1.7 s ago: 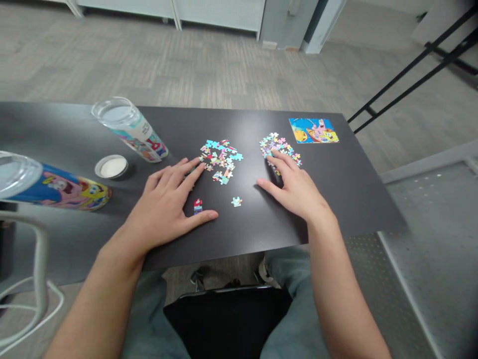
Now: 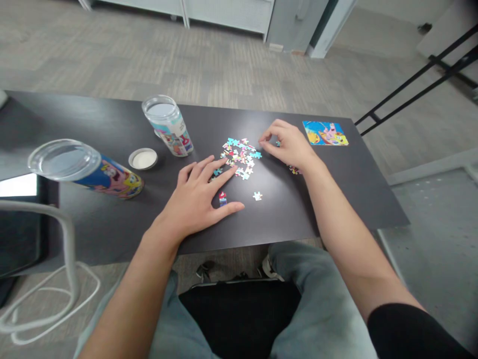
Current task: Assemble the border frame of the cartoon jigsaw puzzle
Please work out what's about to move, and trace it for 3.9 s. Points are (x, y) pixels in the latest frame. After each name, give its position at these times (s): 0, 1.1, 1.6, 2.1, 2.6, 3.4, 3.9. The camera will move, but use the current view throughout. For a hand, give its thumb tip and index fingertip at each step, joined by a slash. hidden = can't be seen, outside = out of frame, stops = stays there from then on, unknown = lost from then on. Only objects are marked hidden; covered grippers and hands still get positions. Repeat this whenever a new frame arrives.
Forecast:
left hand: (240, 202)/(238, 170) (242, 195)/(234, 163) (235, 187)/(240, 179) (232, 186)/(235, 175) (207, 172)/(211, 167) (202, 178)/(203, 175) (202, 177)/(205, 172)
right hand: (263, 142)/(260, 143) (258, 154)/(255, 153) (258, 154)/(256, 153) (257, 155)/(250, 149) stops

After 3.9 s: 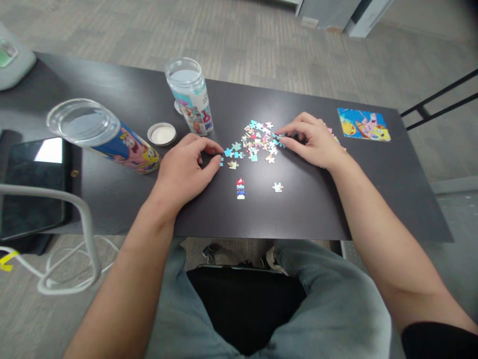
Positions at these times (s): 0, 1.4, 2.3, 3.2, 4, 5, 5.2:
beige patterned puzzle piece: (233, 165) (231, 162) (258, 186) (262, 187) stops
left hand: (219, 159)/(222, 154) (229, 166)/(229, 159) (251, 179)/(251, 174) (235, 165)/(235, 164) (237, 162)/(238, 164) stops
right hand: (280, 142)/(274, 137) (280, 142)/(275, 138) (280, 143)/(275, 136) (273, 129)/(269, 127) (267, 135)/(264, 134) (264, 145)/(260, 140) (263, 146)/(261, 138)

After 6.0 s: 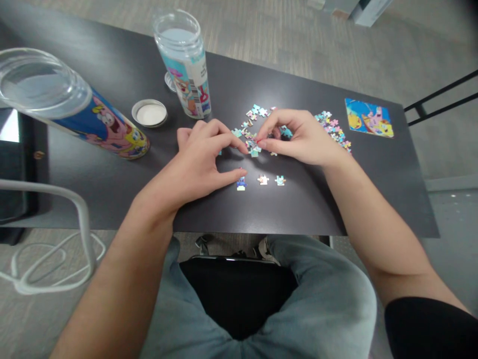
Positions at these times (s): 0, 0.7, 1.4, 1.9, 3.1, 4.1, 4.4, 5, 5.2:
pale green puzzle piece: (280, 181) (280, 181) (280, 181) (282, 180) (257, 194) (251, 189) stops
beige patterned puzzle piece: (263, 179) (263, 179) (263, 179) (263, 179) (263, 179) (271, 187) (270, 191) stops
red and pink puzzle piece: (255, 142) (246, 173) (243, 189) stops
left hand: (244, 173)/(242, 159) (238, 168)/(233, 152) (237, 170)/(234, 152) (235, 173)/(236, 153) (242, 185)/(238, 163) (247, 186)/(247, 162) (249, 187)/(244, 163) (239, 175)/(238, 161) (217, 163)/(221, 157)
right hand: (253, 149)/(257, 143) (242, 178)/(248, 172) (251, 150)/(266, 147) (279, 189)/(281, 179) (257, 200)/(259, 192) (269, 191)/(269, 184) (272, 188)/(272, 182) (288, 137)/(285, 130) (280, 114)/(273, 105)

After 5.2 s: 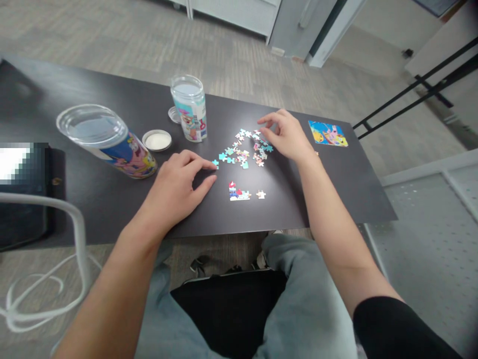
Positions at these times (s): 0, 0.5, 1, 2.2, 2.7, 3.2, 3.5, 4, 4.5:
brown and white puzzle piece: hidden hidden hidden (247, 146) (245, 147) (250, 149) (249, 148) (254, 147) (249, 183)
turquoise edge puzzle piece: (215, 164) (217, 164) (221, 167) (232, 169) stops
left hand: (216, 176)/(218, 171) (216, 179)/(223, 173) (218, 179)/(223, 167) (222, 174)/(226, 164) (221, 174)/(228, 164) (221, 172)/(227, 164) (222, 171)/(228, 165) (226, 176)/(228, 163) (236, 187)/(229, 163)
right hand: (262, 135)/(256, 129) (254, 139)/(250, 135) (255, 134)/(252, 128) (249, 148)/(248, 146) (249, 149)/(244, 145) (252, 147)/(255, 146) (254, 153)/(247, 149) (253, 152)/(255, 145) (246, 185)/(242, 171)

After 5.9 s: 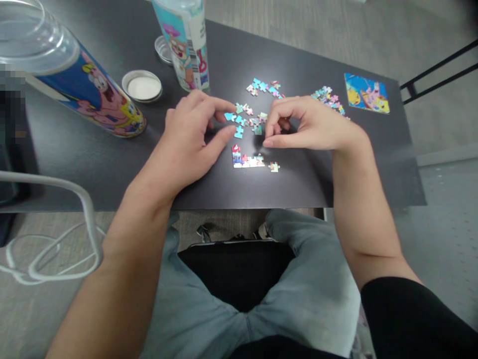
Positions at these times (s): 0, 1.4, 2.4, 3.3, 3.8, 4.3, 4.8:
left hand: (244, 131)/(234, 118) (252, 162)/(251, 143) (239, 124)/(246, 117) (245, 148)/(239, 135) (244, 140)/(236, 132) (218, 116)/(224, 116) (225, 132)/(230, 121)
right hand: (258, 155)/(269, 144) (262, 171)/(267, 158) (281, 144)/(276, 123) (286, 140)/(282, 135) (285, 143)/(286, 138) (274, 134)/(272, 111) (273, 135)/(269, 116)

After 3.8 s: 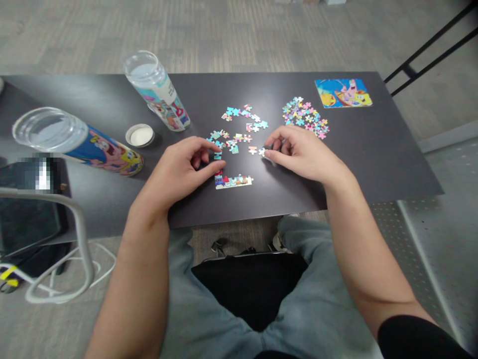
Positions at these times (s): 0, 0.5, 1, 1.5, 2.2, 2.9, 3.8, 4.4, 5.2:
left hand: (223, 161)/(219, 155) (199, 146)/(206, 144) (210, 156)/(214, 146) (207, 153)/(213, 146) (210, 153)/(218, 146) (211, 155)/(218, 147) (207, 151)/(214, 146) (210, 153)/(213, 145) (211, 153)/(213, 144)
right hand: (265, 156)/(266, 151) (254, 150)/(251, 129) (253, 151)/(249, 133) (257, 154)/(249, 141) (246, 148)/(245, 132) (244, 139)/(243, 124) (270, 152)/(264, 145) (268, 153)/(267, 149) (267, 155)/(268, 151)

